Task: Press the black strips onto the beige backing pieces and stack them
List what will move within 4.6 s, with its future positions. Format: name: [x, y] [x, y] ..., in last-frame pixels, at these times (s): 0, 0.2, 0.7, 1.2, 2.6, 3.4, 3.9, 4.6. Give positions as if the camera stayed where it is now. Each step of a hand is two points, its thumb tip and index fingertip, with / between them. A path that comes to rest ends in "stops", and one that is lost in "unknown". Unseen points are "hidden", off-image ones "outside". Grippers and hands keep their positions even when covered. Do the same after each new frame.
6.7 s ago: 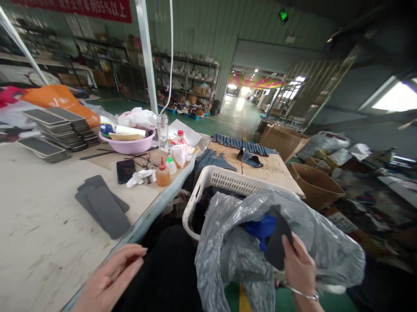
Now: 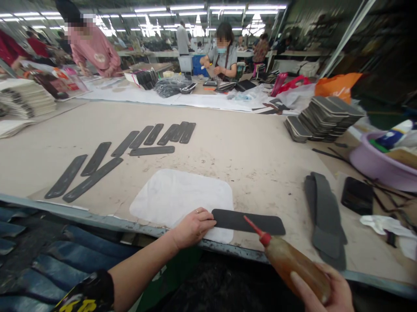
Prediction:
amber glue bottle with red nozzle: hidden [271, 261] [244, 245] [251, 246] [243, 248] [292, 263] [254, 252] [298, 247]

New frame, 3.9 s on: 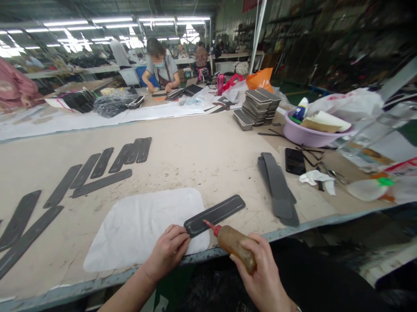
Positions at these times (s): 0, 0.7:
amber glue bottle with red nozzle: [235, 245] [273, 222]
right hand: [241, 256]/[245, 243] [273, 227]/[284, 219]

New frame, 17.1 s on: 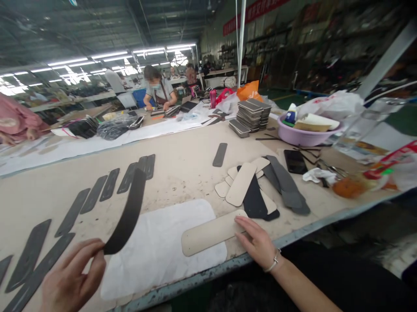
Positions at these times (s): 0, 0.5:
black strip: [129, 215] [209, 265]
right hand: [240, 234]/[235, 220] [255, 237]/[251, 248]

